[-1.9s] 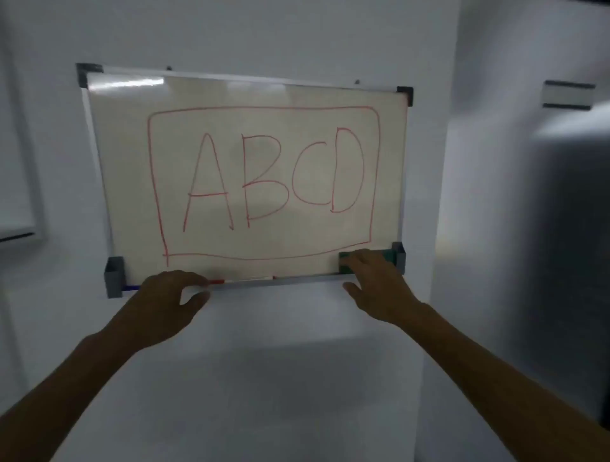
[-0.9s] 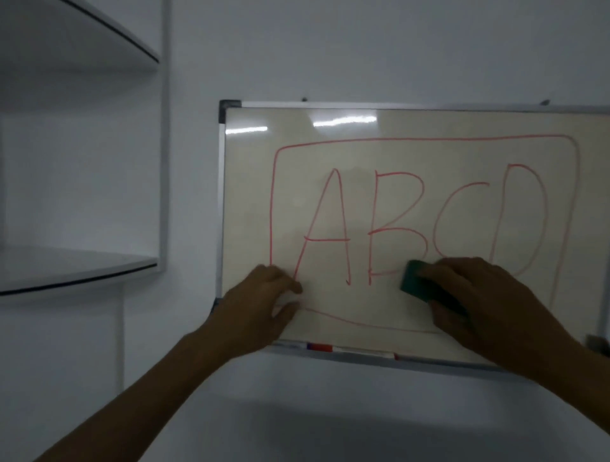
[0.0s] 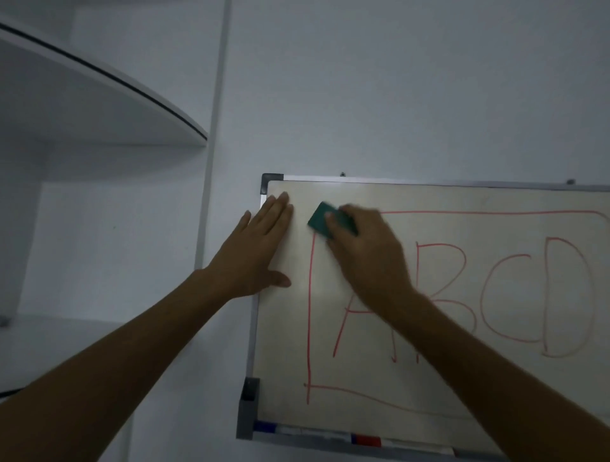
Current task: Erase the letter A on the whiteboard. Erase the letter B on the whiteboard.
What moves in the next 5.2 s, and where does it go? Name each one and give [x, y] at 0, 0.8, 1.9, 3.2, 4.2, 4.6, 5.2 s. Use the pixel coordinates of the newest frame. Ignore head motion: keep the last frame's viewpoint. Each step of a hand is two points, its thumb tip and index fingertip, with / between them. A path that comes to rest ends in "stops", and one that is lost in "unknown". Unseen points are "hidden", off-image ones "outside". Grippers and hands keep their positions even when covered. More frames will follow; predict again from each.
green whiteboard eraser: [338, 225] [365, 199] [362, 224] [333, 338] [414, 233] [472, 202] [472, 205]
left hand: [295, 280]/[288, 201] [290, 286]/[286, 204] [278, 297]/[284, 211] [300, 274]/[286, 207] [348, 302]/[331, 214] [344, 307]/[329, 218] [341, 307]/[329, 219]
right hand: [325, 235]/[330, 215] [364, 219]/[364, 183] [360, 238]/[358, 212] [336, 351]/[324, 324] [415, 259]/[410, 219] [466, 223]/[476, 179] [470, 216]/[476, 187]

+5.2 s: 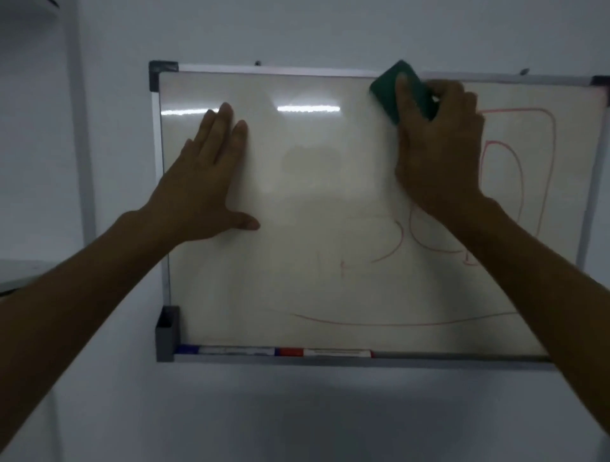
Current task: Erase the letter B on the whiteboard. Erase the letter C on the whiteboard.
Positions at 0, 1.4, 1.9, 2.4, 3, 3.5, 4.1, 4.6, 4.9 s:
green whiteboard eraser: [407, 98] [258, 330] [302, 303] [395, 135] [365, 155] [404, 145] [369, 231] [368, 286] [472, 160]
left hand: [259, 227]/[238, 121] [252, 225]/[235, 125] [251, 226]/[236, 124] [279, 219]/[253, 108] [290, 229]/[266, 122] [335, 220]/[314, 113] [328, 227]/[314, 125] [324, 223]/[315, 122] [322, 223]/[314, 124]
right hand: [404, 113]/[412, 71] [278, 335]/[239, 322] [318, 312]/[285, 293] [385, 160]/[387, 121] [358, 167]/[373, 138] [391, 160]/[409, 124] [384, 253]/[362, 215] [373, 299]/[359, 273] [467, 179]/[475, 138]

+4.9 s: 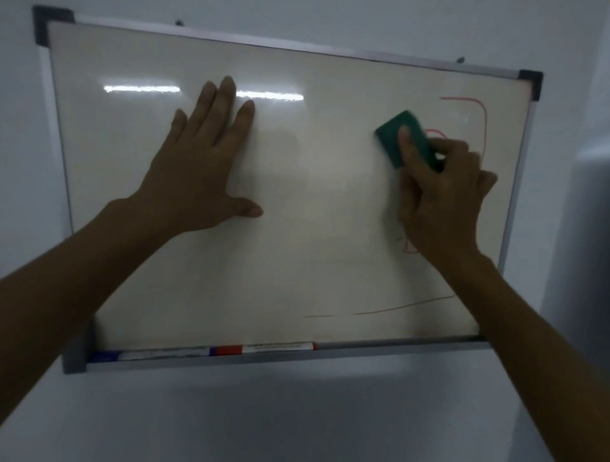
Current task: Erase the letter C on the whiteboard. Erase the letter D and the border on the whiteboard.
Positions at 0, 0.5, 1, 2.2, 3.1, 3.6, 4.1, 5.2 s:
green whiteboard eraser: [410, 147] [375, 202] [335, 299] [366, 203] [445, 138] [432, 109] [446, 99] [484, 193]
left hand: [260, 211]/[247, 101] [257, 212]/[245, 103] [256, 210]/[245, 101] [281, 214]/[266, 97] [308, 226]/[302, 116] [314, 226]/[302, 118] [317, 226]/[301, 119] [309, 233]/[299, 132]
right hand: [405, 167]/[413, 125] [364, 221]/[360, 198] [355, 311]/[318, 294] [376, 229]/[360, 188] [431, 162]/[446, 118] [412, 143]/[441, 81] [433, 111]/[463, 64] [470, 215]/[490, 174]

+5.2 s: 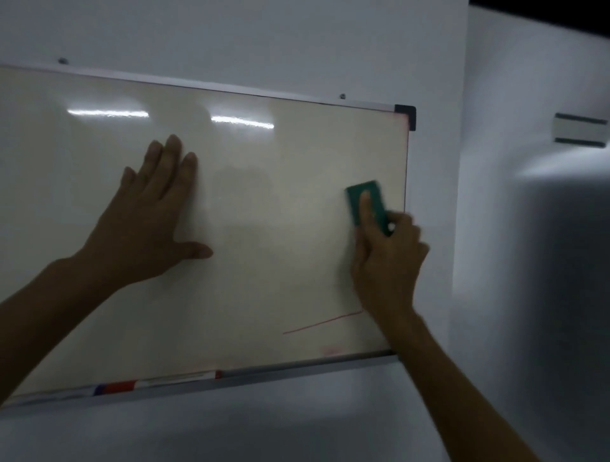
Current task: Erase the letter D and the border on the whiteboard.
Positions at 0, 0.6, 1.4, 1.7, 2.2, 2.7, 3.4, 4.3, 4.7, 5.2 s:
green whiteboard eraser: [369, 211] [313, 272] [304, 311] [312, 346] [344, 289] [331, 296] [364, 211] [394, 152] [396, 204] [399, 146]
left hand: [207, 257]/[189, 160] [211, 255]/[189, 158] [209, 253]/[189, 155] [211, 253]/[192, 155] [219, 267]/[199, 170] [232, 278]/[211, 183] [232, 279]/[209, 184] [234, 274]/[210, 186] stops
right hand: [360, 233]/[371, 194] [323, 302]/[308, 263] [328, 314]/[290, 307] [335, 348]/[295, 341] [359, 310]/[336, 285] [343, 309]/[319, 294] [346, 237]/[349, 219] [381, 164]/[401, 127] [378, 224]/[403, 183] [387, 157]/[407, 119]

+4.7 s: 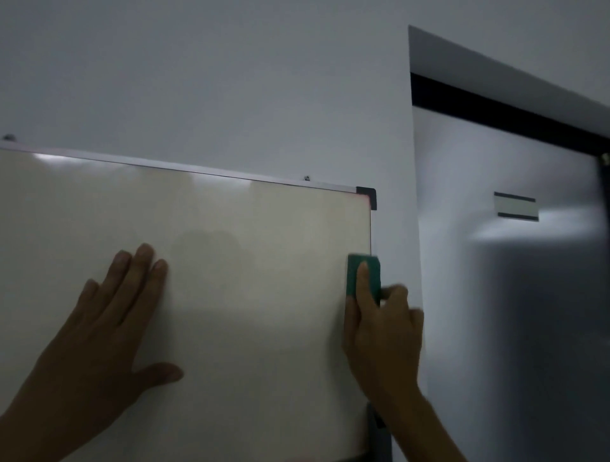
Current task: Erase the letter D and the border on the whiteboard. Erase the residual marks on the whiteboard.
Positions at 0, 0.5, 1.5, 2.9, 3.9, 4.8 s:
green whiteboard eraser: [363, 283] [362, 226] [324, 342] [348, 415] outside [66, 282]
left hand: [180, 373]/[164, 267] [179, 371]/[163, 267] [177, 377]/[157, 266] [179, 374]/[154, 265] [36, 330]/[5, 245] outside
right hand: [346, 304]/[368, 262] [352, 236]/[368, 202] [312, 366]/[305, 340] [336, 436]/[355, 398] outside [61, 301]/[70, 271]

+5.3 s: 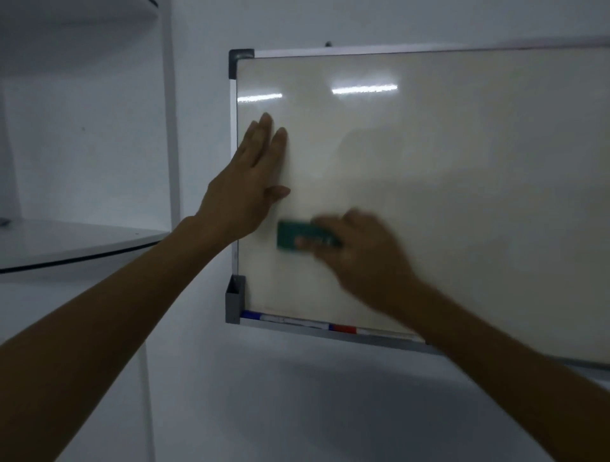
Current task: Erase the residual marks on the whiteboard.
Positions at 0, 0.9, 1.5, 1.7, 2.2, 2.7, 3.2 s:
green whiteboard eraser: [311, 237] [351, 313] [497, 334] [535, 340] [597, 349] [602, 352] [606, 354]
left hand: [284, 187]/[278, 128] [283, 194]/[277, 138] [347, 255]/[316, 174] [343, 253]/[316, 173] [321, 255]/[300, 186] [341, 351]/[330, 330] [334, 375]/[333, 335]
right hand: [320, 247]/[306, 233] [365, 322]/[339, 311] [524, 355]/[487, 333] [577, 366]/[531, 339] outside/[595, 350] outside/[597, 357] outside/[609, 342]

